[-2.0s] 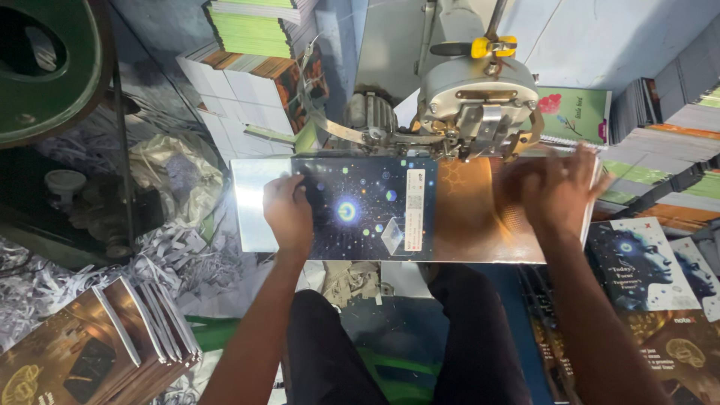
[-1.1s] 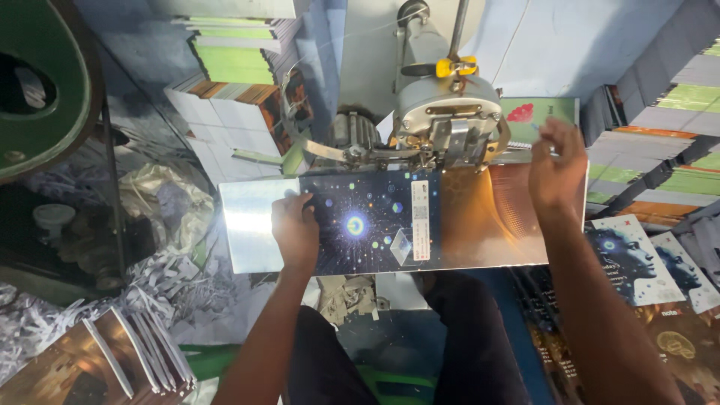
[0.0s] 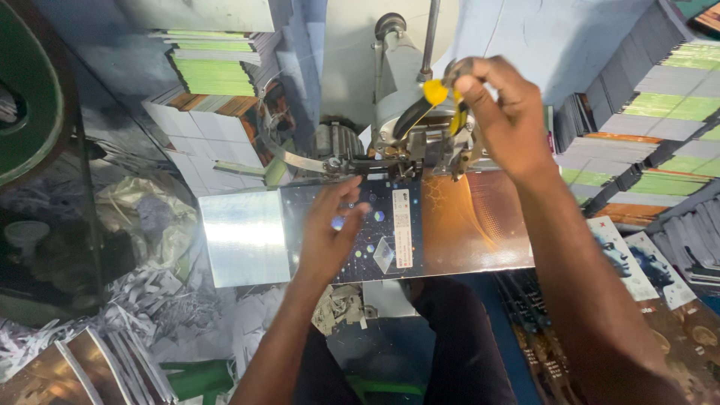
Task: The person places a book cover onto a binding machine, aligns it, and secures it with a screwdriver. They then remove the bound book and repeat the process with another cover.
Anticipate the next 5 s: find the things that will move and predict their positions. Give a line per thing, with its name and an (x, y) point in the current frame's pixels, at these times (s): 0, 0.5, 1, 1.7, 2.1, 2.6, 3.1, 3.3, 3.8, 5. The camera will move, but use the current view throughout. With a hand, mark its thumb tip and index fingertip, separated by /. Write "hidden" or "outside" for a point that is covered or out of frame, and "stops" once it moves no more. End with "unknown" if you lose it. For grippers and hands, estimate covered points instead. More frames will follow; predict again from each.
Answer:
yellow and black cutting pliers: (441, 97) (407, 193) (378, 217) (373, 206) (372, 206) (374, 202) (377, 197) stops
left hand: (366, 209)/(355, 180) (406, 235)/(409, 228) (390, 241)/(395, 238) (382, 226)/(388, 227) (382, 229)/(390, 228) (384, 227)/(391, 225) (388, 222)/(393, 224) (389, 220)/(394, 224) (389, 220)/(394, 223) (389, 223)/(388, 228)
right hand: (458, 85)/(451, 79) (424, 173)/(410, 166) (386, 212)/(377, 206) (381, 201)/(376, 198) (382, 201)/(375, 197) (385, 199)/(376, 196) (387, 193)/(381, 191) (387, 192)/(382, 190) (389, 194)/(381, 193) outside

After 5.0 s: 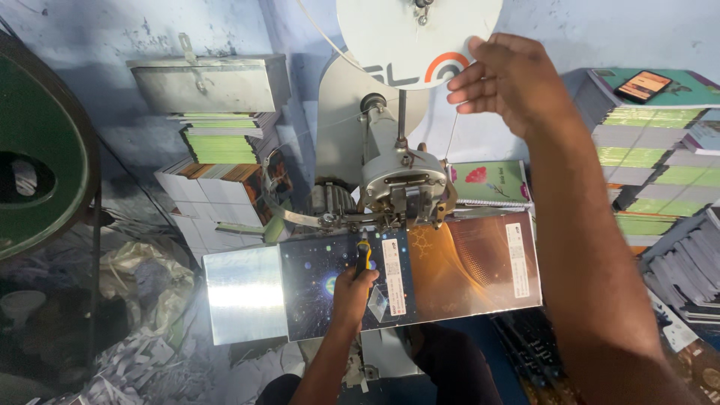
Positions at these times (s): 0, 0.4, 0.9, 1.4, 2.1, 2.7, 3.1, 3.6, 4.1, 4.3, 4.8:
yellow and black cutting pliers: (363, 250) (364, 252) (363, 252) (365, 255) (354, 257) (360, 11) (395, 35) (399, 61) (451, 113) (460, 116) (435, 111)
white wire spool disc with orange logo: (421, 16) (420, 15) (420, 17) (417, 16) (419, 1) outside outside outside (411, 3) outside outside
left hand: (374, 273)/(374, 278) (374, 273)/(375, 276) (374, 275)/(374, 280) (376, 279)/(374, 287) (373, 283)/(369, 286) (366, 79)/(366, 40) (382, 87)/(373, 64) (382, 102)/(384, 83) (435, 149)/(421, 141) (442, 156)/(426, 146) (420, 151)/(417, 123)
right hand: (478, 39)/(466, 55) outside/(505, 17) outside/(505, 13) outside outside outside (514, 14)/outside (437, 77)/(404, 95) (453, 29)/(428, 41) outside/(422, 4) outside

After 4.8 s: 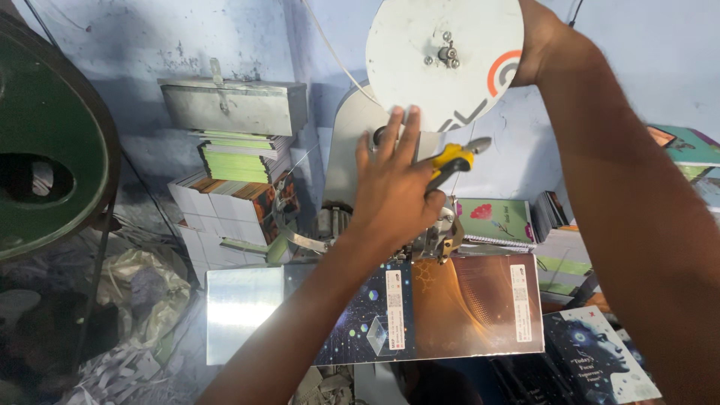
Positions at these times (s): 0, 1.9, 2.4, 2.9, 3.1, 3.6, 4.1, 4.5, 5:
yellow and black cutting pliers: (452, 161) (529, 177) (536, 188) (464, 193) (443, 211) (386, 280) (364, 293) stops
white wire spool disc with orange logo: (446, 55) (447, 53) (445, 58) (442, 63) (428, 139) stops
left hand: (435, 195)/(434, 170) (501, 205)/(502, 182) (506, 219)/(502, 195) (456, 227)/(456, 216) (446, 244)/(447, 237) (395, 309)/(392, 303) (371, 317)/(372, 315) (371, 314)/(375, 312) (369, 311)/(371, 309)

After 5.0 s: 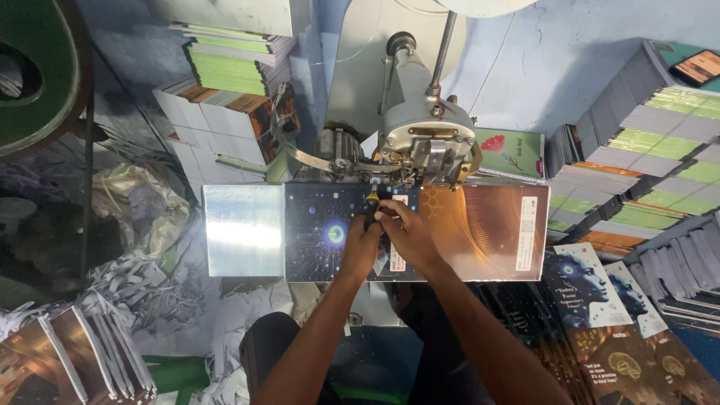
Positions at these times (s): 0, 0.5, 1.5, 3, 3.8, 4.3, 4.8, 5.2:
yellow and black cutting pliers: (371, 206) (373, 203) (373, 207) (374, 216) (359, 247) (334, 264) (359, 248) (373, 208)
left hand: (378, 223)/(380, 222) (391, 217)/(389, 228) (376, 230)/(377, 230) (375, 240)/(373, 238) (359, 270)/(361, 260) (328, 286)/(328, 264) (355, 272)/(355, 249) (384, 232)/(373, 218)
right hand: (378, 216)/(377, 203) (392, 203)/(389, 198) (395, 190)/(387, 189) (404, 194)/(393, 193) (394, 198)/(382, 198) (367, 190)/(355, 188) (382, 205)/(375, 203) (377, 209)/(376, 201)

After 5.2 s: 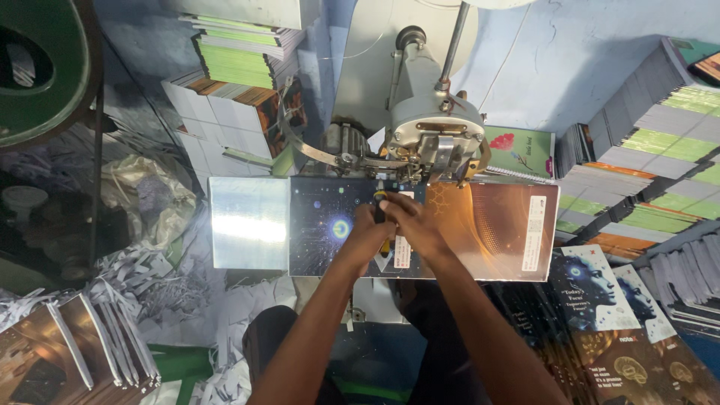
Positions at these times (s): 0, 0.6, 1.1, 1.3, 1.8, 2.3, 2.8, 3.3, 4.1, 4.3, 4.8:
left hand: (392, 229)/(381, 214) (400, 221)/(383, 207) (394, 221)/(375, 205) (399, 221)/(380, 203) (397, 220)/(382, 206) (391, 218)/(373, 204) (385, 226)/(369, 203) (386, 227)/(372, 203) (389, 223)/(380, 202) (391, 227)/(376, 204) (389, 223)/(372, 206)
right hand: (386, 206)/(385, 197) (386, 196)/(379, 195) (383, 197)/(377, 193) (389, 196)/(382, 193) (382, 198)/(378, 197) (378, 196)/(371, 198) (382, 194)/(372, 191) (386, 193)/(375, 191) (396, 195)/(385, 195) (394, 195)/(386, 191) (378, 196)/(372, 194)

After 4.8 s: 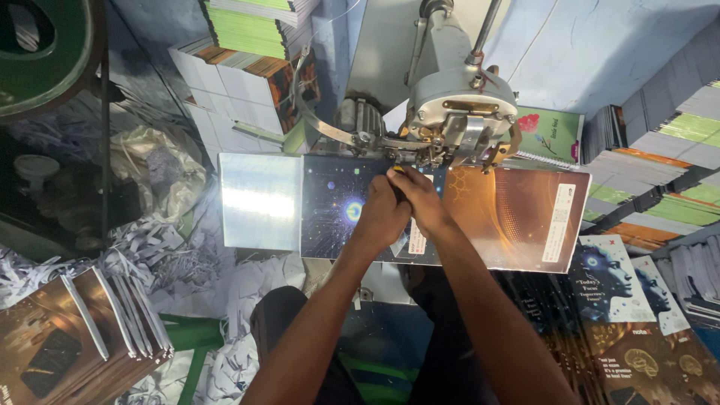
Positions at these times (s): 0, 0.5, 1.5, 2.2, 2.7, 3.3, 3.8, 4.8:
yellow and black cutting pliers: (397, 180) (408, 181) (397, 181) (399, 178) (399, 177) (390, 189) (377, 196) (372, 211)
left hand: (405, 203)/(387, 185) (415, 204)/(398, 186) (407, 204)/(388, 185) (406, 205)/(386, 183) (406, 204)/(386, 183) (391, 213)/(377, 194) (372, 219)/(364, 201) (363, 230)/(369, 216)
right hand: (395, 174)/(388, 172) (405, 175)/(399, 173) (401, 172)/(392, 174) (429, 172)/(423, 167) (422, 174)/(416, 170) (405, 177)/(398, 172) (394, 171)/(385, 165) (382, 195)/(382, 189)

